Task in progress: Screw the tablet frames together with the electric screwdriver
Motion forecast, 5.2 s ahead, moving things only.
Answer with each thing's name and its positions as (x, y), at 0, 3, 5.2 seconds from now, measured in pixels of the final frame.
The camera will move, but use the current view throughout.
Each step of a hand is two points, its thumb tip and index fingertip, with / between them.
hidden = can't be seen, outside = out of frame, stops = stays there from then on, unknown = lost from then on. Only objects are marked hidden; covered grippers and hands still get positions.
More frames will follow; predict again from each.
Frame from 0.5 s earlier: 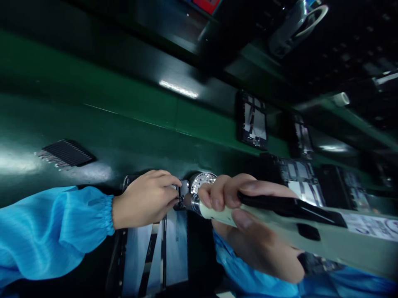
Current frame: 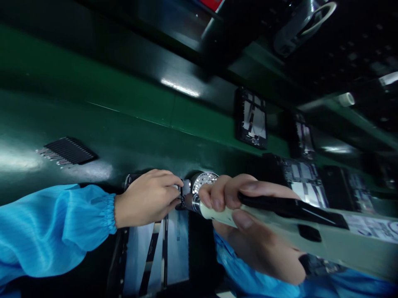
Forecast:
white electric screwdriver: (292, 225) outside (313, 181)
left hand: (179, 198)/(175, 199) outside unknown
right hand: (227, 207)/(248, 193) (352, 177)/(334, 155) (248, 167)/(259, 160)

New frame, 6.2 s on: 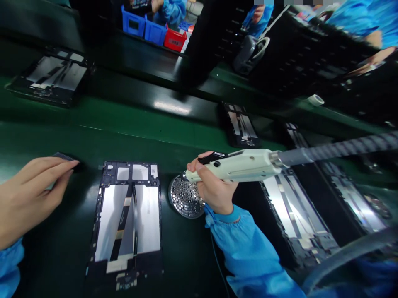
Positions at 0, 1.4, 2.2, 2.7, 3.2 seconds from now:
white electric screwdriver: (236, 166) (312, 202) (196, 178) (212, 179) (235, 177)
black and silver tablet frame: (127, 220) (132, 245) (129, 237) (127, 234) (128, 223)
left hand: (69, 176)/(75, 164) (154, 199)/(157, 180) (162, 206)/(161, 188) stops
right hand: (195, 163)/(202, 158) (230, 179)/(242, 169) (170, 174)/(170, 165) (183, 176)/(186, 164) (197, 173)/(202, 163)

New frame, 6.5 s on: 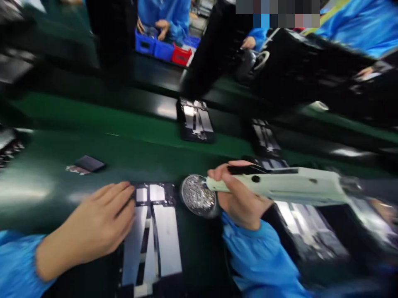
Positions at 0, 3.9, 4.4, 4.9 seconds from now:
black and silver tablet frame: (151, 238) hidden (147, 217) (147, 206)

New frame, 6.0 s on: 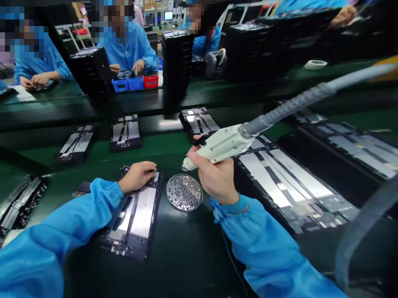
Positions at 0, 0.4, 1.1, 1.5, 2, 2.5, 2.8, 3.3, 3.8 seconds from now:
white electric screwdriver: (221, 147) (220, 147) (197, 158) (191, 160) (185, 163) (165, 170) (164, 172) (189, 162) (188, 163)
black and silver tablet frame: (134, 213) (130, 210) (144, 230) stops
left hand: (155, 173)/(157, 170) (158, 183)/(163, 180) (161, 208)/(161, 192) (164, 210)/(162, 194) (164, 210)/(164, 194) (164, 207)/(165, 192) (164, 207)/(165, 192) (165, 209)/(164, 194) (165, 210)/(164, 194)
right hand: (189, 153)/(192, 149) (190, 152)/(194, 144) (177, 165)/(177, 157) (175, 166)/(176, 160) (173, 168)/(174, 156) (159, 178)/(154, 168) (158, 179)/(153, 172) (176, 169)/(176, 160) (172, 169)/(173, 163)

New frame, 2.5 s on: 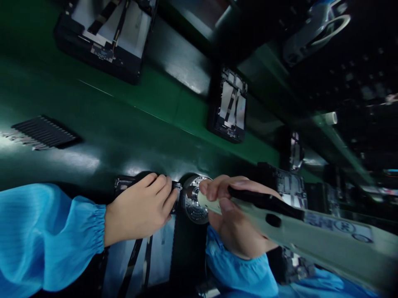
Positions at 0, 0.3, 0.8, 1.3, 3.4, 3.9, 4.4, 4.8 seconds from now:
white electric screwdriver: (295, 229) (284, 228) (359, 240) (308, 214) hidden hidden outside outside
black and silver tablet frame: (141, 242) (141, 243) (140, 242) (141, 242) hidden (141, 6) outside outside
black and silver tablet frame: outside outside outside outside outside outside outside (111, 174)
right hand: (216, 196)/(238, 187) (212, 194)/(227, 192) (255, 197)/(280, 189) (235, 184)/(249, 180) unknown

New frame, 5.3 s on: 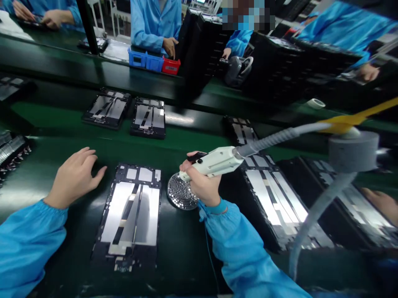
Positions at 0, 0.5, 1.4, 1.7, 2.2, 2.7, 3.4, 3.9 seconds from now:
white electric screwdriver: (213, 164) (209, 165) (258, 171) (259, 171) (248, 171) (196, 168) (186, 172) (220, 169)
black and silver tablet frame: (131, 215) (131, 215) (131, 219) (129, 217) (135, 225) (147, 239) (148, 242) (144, 235)
left hand: (104, 168)/(98, 162) (96, 165)/(91, 167) (155, 168)/(156, 166) (159, 173)/(160, 175) (156, 195)/(160, 179) (165, 207)/(164, 187) (165, 203)/(165, 187) (163, 206)/(163, 187)
right hand: (185, 163)/(189, 157) (181, 166)/(186, 159) (210, 164)/(218, 156) (212, 164)/(220, 156) (202, 165)/(210, 157) (170, 172)/(172, 161) (167, 174)/(166, 168) (192, 169)/(197, 160)

